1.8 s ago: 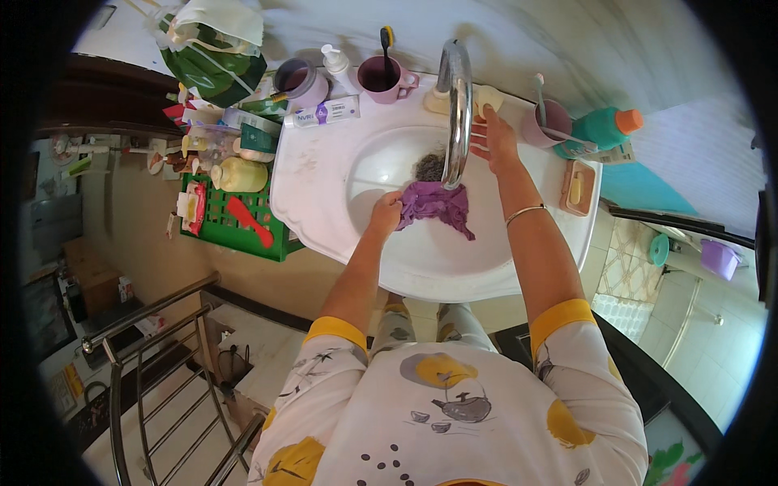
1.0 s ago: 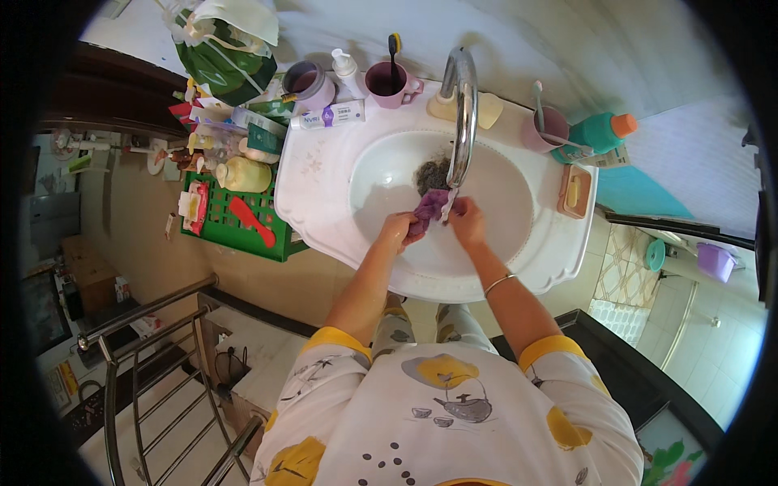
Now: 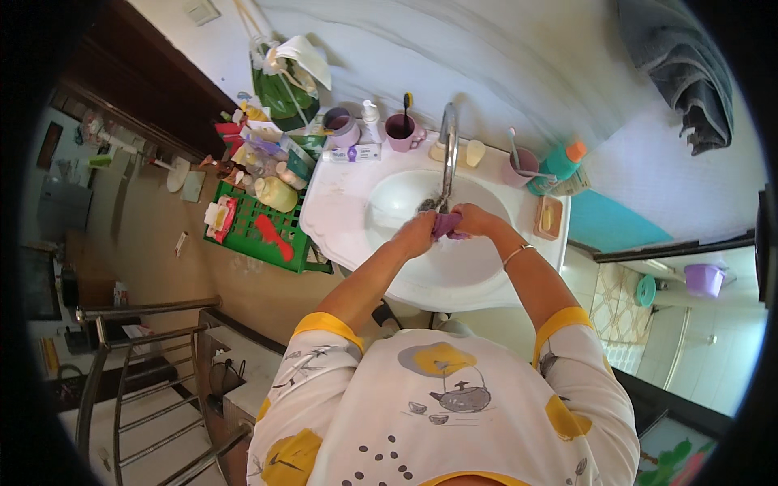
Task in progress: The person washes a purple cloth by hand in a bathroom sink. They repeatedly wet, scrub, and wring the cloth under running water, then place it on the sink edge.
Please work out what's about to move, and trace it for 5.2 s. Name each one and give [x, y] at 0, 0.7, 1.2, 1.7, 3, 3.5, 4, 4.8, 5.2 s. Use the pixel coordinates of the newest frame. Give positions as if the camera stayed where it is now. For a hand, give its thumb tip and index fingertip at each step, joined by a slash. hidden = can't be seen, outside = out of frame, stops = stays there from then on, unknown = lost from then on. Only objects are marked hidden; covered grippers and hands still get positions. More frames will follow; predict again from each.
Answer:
purple cloth: [447, 225] [446, 236] [463, 234] [457, 233] [457, 228] [468, 234] [465, 251] [452, 240] [422, 225]
left hand: [434, 235]/[435, 220] [453, 252]/[451, 245] [455, 230]/[453, 224] [455, 241]/[455, 240] [454, 240]/[452, 233] [473, 253]/[463, 253] [458, 248]/[456, 245] [449, 235]/[448, 229] [409, 242]/[411, 237]
right hand: [455, 230]/[452, 223] [459, 242]/[454, 214] [462, 245]/[467, 247] [467, 249]/[452, 222] [464, 249]/[460, 215] [469, 238]/[466, 225] [462, 263]/[465, 260] [445, 245]/[450, 253] [452, 249]/[454, 234]

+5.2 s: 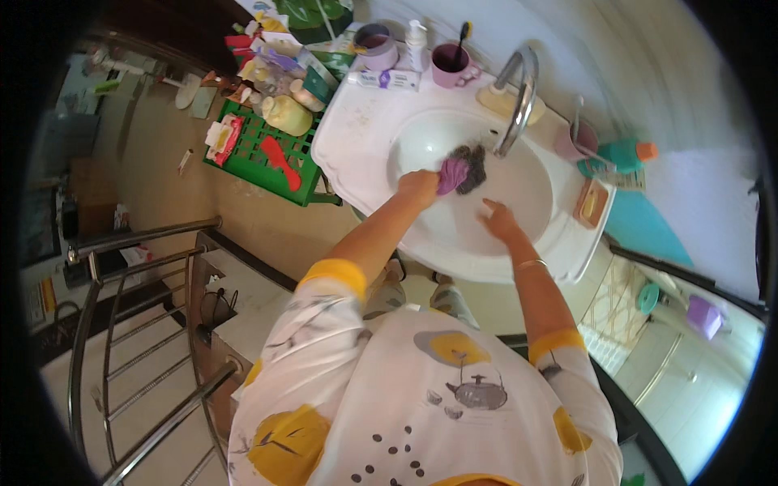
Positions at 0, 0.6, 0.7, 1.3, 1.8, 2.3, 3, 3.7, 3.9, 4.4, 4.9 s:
purple cloth: [451, 176] [450, 202] [460, 209] [485, 225] [518, 252] [466, 245] [387, 129] [353, 168] [413, 212] [531, 260] [544, 226]
left hand: [434, 192]/[436, 186] [437, 219]/[434, 200] [451, 231]/[452, 208] [485, 204]/[488, 196] [502, 235]/[506, 227] [457, 275]/[466, 254] [368, 154]/[387, 135] [348, 205]/[354, 180] [406, 254]/[417, 229] [494, 270]/[516, 253] [522, 231]/[531, 219]
right hand: [480, 210]/[485, 193] [466, 203]/[458, 210] [472, 205]/[464, 206] [507, 216]/[493, 213] [536, 271]/[539, 254] [453, 287]/[468, 259] [359, 170]/[387, 143] [349, 211]/[352, 192] [413, 256]/[416, 242] [536, 275]/[545, 267] [534, 244]/[553, 227]

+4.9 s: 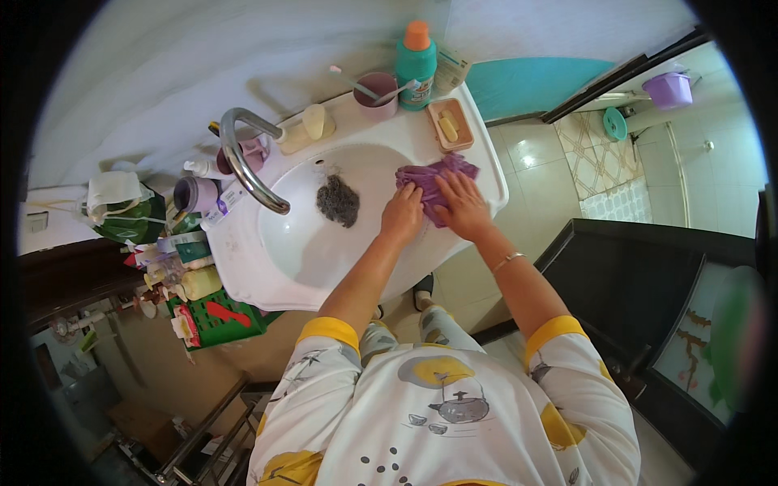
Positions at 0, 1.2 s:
purple cloth: [434, 185] [406, 248]
left hand: [420, 207]/[419, 189] [368, 198]/[371, 185]
right hand: [439, 208]/[441, 177] [425, 256]/[437, 246]

